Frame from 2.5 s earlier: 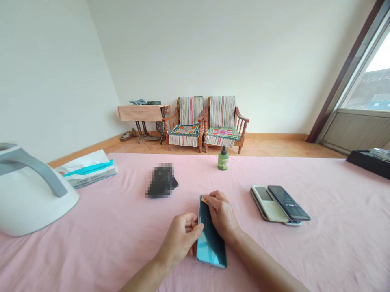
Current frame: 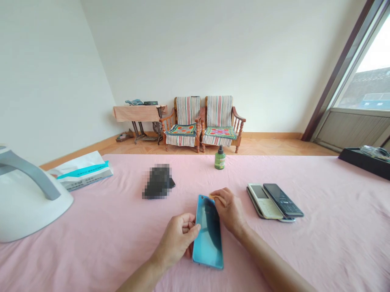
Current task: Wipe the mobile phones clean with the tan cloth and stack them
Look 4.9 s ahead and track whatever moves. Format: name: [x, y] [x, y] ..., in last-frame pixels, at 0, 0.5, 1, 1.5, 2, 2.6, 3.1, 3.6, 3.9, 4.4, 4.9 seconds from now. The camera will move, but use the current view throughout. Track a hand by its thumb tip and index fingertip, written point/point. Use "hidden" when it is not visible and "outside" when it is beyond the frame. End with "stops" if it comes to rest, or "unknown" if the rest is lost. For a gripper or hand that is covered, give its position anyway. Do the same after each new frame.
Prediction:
blue-backed smartphone: [208, 232] [208, 233] [207, 233] [208, 233] [208, 233] [208, 233] [208, 233] [206, 240] [207, 235] [208, 231] [207, 231]
tan cloth: [211, 197] [206, 205] [206, 201] [207, 203] [207, 202] [207, 202] [207, 203] [197, 212] [198, 198] [213, 205] [213, 208]
right hand: [218, 199]/[210, 198] [211, 202]/[203, 205] [212, 203]/[203, 205] [212, 203]/[203, 204] [213, 204]/[204, 204] [213, 203]/[203, 202] [213, 205]/[203, 203] [202, 210]/[194, 213] [201, 196]/[195, 201] [217, 205]/[212, 214] [218, 210]/[212, 219]

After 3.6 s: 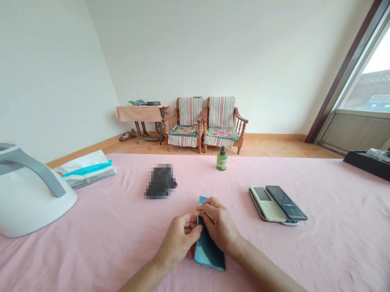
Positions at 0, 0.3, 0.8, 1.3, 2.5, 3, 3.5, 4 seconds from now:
blue-backed smartphone: [208, 241] [209, 236] [210, 232] [209, 232] [209, 227] [209, 228] [207, 224] [207, 225]
tan cloth: [199, 213] [200, 198] [215, 206] [215, 209] [208, 246] [210, 250] [201, 243] [199, 251]
left hand: [206, 227]/[204, 227] [205, 226]/[201, 231] [206, 225]/[204, 229] [206, 225]/[204, 230] [206, 224]/[208, 228] [206, 224]/[205, 228] [203, 218]/[203, 230] [202, 217]/[199, 233]
right hand: [204, 211]/[196, 214] [203, 196]/[197, 201] [219, 205]/[214, 215] [220, 211]/[214, 219] [216, 248]/[204, 255] [216, 248]/[209, 261] [209, 243]/[199, 253] [210, 255]/[197, 266]

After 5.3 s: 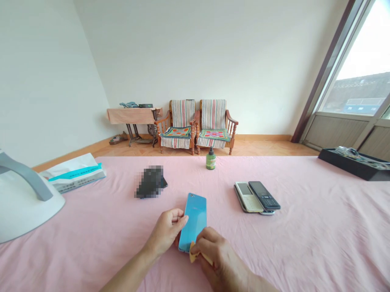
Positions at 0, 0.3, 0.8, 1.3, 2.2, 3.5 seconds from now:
blue-backed smartphone: [194, 221] [190, 224] [208, 228] [204, 227] stops
tan cloth: [194, 253] [218, 225] [222, 230] [227, 248] [229, 244] [222, 219]
left hand: [191, 216]/[188, 224] [189, 215]/[184, 221] [201, 217]/[199, 215] [206, 232]/[199, 213] [200, 215]/[204, 217] [200, 217]/[203, 220]
right hand: [204, 253]/[193, 264] [220, 225]/[213, 226] [223, 229]/[216, 240] [214, 229]/[204, 228] [215, 224]/[213, 226] [225, 219]/[220, 224]

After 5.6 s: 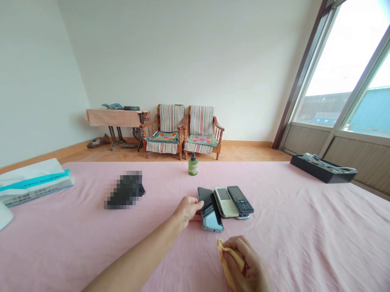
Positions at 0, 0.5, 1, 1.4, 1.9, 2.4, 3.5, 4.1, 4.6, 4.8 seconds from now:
tan cloth: [227, 255] [225, 256] [226, 256] [215, 251] [201, 235] [199, 238] [189, 221] [180, 245] [181, 236] [173, 251]
black smartphone with smudged screen: [124, 190] [124, 190] [124, 190] [124, 190] [124, 190] [123, 190] hidden [175, 250] stops
right hand: [226, 249]/[223, 254] [225, 249]/[222, 254] [223, 249]/[221, 254] [212, 243]/[210, 249] [197, 231]/[196, 234] [196, 233]/[195, 238] [192, 221]/[187, 225] [186, 245]/[180, 256] [187, 236]/[181, 245] [180, 246]/[174, 258]

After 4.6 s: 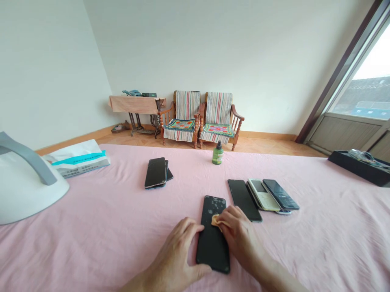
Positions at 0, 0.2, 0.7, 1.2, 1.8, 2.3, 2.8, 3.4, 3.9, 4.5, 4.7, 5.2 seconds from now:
tan cloth: [216, 221] [210, 234] [206, 229] [203, 225] [218, 197] [221, 211] [224, 237] [230, 262] [227, 265] [210, 261] [201, 262] [220, 259]
black smartphone with smudged screen: [214, 233] [213, 232] [213, 232] [212, 234] [213, 233] [213, 233] [213, 232] [217, 231] [217, 230] [217, 227] stops
left hand: [202, 272]/[207, 233] [201, 272]/[207, 235] [200, 267]/[202, 243] [199, 273]/[200, 246] [200, 274]/[199, 246] [199, 272]/[199, 245] [199, 271]/[200, 246] [208, 268]/[207, 246] [204, 271]/[212, 236] [206, 271]/[211, 238] [206, 270]/[210, 243] [210, 282]/[213, 279]
right hand: [221, 222]/[216, 229] [217, 230]/[212, 240] [212, 226]/[208, 235] [209, 222]/[204, 230] [221, 196]/[220, 204] [225, 209]/[225, 219] [228, 233]/[226, 245] [233, 263]/[231, 278] [231, 265]/[227, 280] [216, 259]/[210, 275] [207, 258]/[200, 273] [225, 252]/[217, 263]

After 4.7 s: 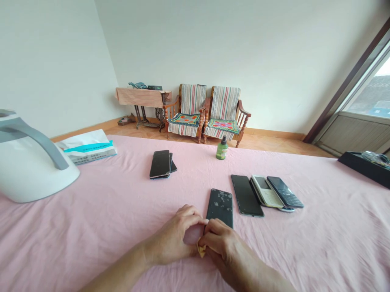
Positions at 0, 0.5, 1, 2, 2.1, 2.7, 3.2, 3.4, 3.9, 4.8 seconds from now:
tan cloth: [202, 249] [221, 248] [210, 236] [223, 216] [222, 211] [209, 178] [206, 184] [208, 174] [206, 178] [216, 174]
black smartphone with smudged screen: [219, 217] [221, 218] [222, 215] [224, 220] [222, 215] [215, 200] stops
left hand: [207, 257]/[211, 232] [209, 268]/[213, 265] [205, 259]/[205, 273] [212, 248]/[218, 247] [210, 241]/[216, 240] [206, 217]/[211, 216] stops
right hand: [208, 246]/[201, 259] [226, 242]/[217, 251] [217, 226]/[208, 236] [229, 216]/[221, 222] [227, 212]/[219, 217] [212, 177]/[206, 180] [210, 183]/[204, 186] [212, 173]/[206, 176] [211, 177]/[206, 182] [222, 174]/[217, 177]

